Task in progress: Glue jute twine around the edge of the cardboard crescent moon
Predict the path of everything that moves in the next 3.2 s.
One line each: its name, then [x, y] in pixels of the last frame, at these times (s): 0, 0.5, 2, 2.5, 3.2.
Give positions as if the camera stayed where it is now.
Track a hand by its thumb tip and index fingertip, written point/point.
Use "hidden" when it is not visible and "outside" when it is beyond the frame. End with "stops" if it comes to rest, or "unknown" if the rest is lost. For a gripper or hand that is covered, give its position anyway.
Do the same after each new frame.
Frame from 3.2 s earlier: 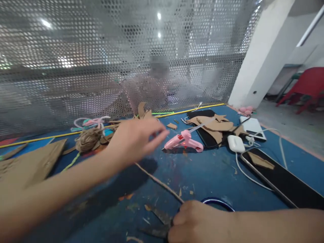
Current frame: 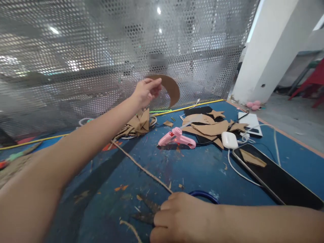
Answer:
cardboard crescent moon: [170, 86] [137, 187] [141, 192] [139, 175] [137, 194]
left hand: [161, 80]/[158, 82] [144, 166]/[148, 158] [144, 172]/[147, 164] [135, 167]/[140, 170] [141, 168]/[148, 161]
right hand: outside/[162, 237] [168, 162]/[168, 168] [161, 185]/[169, 192] [140, 175]/[134, 169] [140, 172]/[147, 177]

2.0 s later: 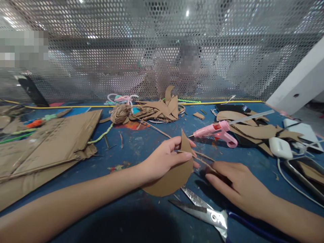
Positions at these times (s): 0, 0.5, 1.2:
cardboard crescent moon: [175, 175] [177, 159] [169, 175]
left hand: [196, 156]/[195, 148] [191, 149]/[194, 153] [188, 152]/[190, 146]
right hand: [207, 174]/[214, 183] [198, 158]/[193, 150] [189, 155]/[194, 163]

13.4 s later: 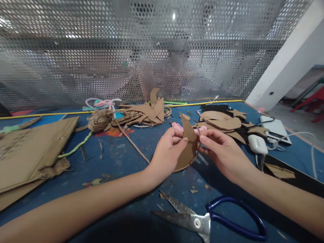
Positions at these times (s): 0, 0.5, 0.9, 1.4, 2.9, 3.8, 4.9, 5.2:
cardboard crescent moon: [188, 150] [194, 157] [196, 155] [196, 156] [196, 160] stops
left hand: [189, 139]/[186, 139] [196, 143]/[193, 144] [199, 144]/[195, 146] [200, 147]/[196, 147] [206, 133]/[203, 135] [206, 130]/[201, 133] [199, 121]/[196, 124] [197, 119]/[194, 124]
right hand: [200, 136]/[201, 138] [202, 137]/[202, 137] [203, 135]/[208, 136] [203, 134]/[212, 137] [203, 144]/[219, 147] [202, 143]/[218, 145] [203, 141]/[217, 144] [203, 139]/[217, 143]

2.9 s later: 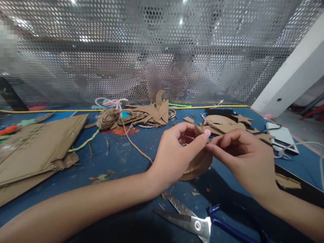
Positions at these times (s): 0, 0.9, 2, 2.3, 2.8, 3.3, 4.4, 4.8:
cardboard crescent moon: [199, 162] [199, 163] [199, 163] [198, 163] [198, 163] [194, 162] [203, 132] [201, 136]
left hand: [211, 136]/[207, 138] [211, 133]/[205, 136] [205, 124]/[201, 127] [203, 122]/[199, 126] [204, 122]/[200, 127] [198, 122]/[196, 124] [164, 160]/[164, 164] [147, 150]/[152, 154]
right hand: [207, 146]/[222, 150] [206, 145]/[222, 149] [208, 144]/[221, 148] [207, 142]/[221, 147] [207, 143]/[216, 146] [198, 151]/[198, 155] [212, 131]/[212, 131] [212, 131]/[212, 133]

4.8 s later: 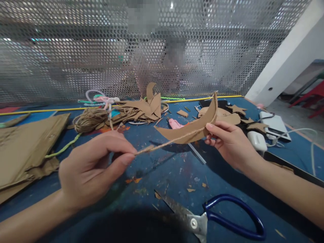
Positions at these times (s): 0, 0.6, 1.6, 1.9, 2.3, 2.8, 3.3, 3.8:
ball of jute twine: [91, 120] [91, 127] [109, 116] [108, 113] [101, 109] outside [151, 117] [152, 117]
cardboard crescent moon: [194, 131] [203, 127] [202, 124] [200, 128] [188, 139] [101, 55] [134, 56] outside
left hand: [131, 152]/[136, 157] [114, 131]/[114, 118] [129, 113]/[132, 106] [125, 104]/[122, 100] [121, 97]/[119, 94] outside [169, 116]/[171, 112] [163, 111]/[164, 105]
right hand: [206, 125]/[206, 127] [209, 125]/[212, 124] [212, 121]/[212, 120] [211, 121]/[210, 123] [202, 129]/[201, 132] [115, 29]/[117, 27] [150, 0]/[160, 17] unknown

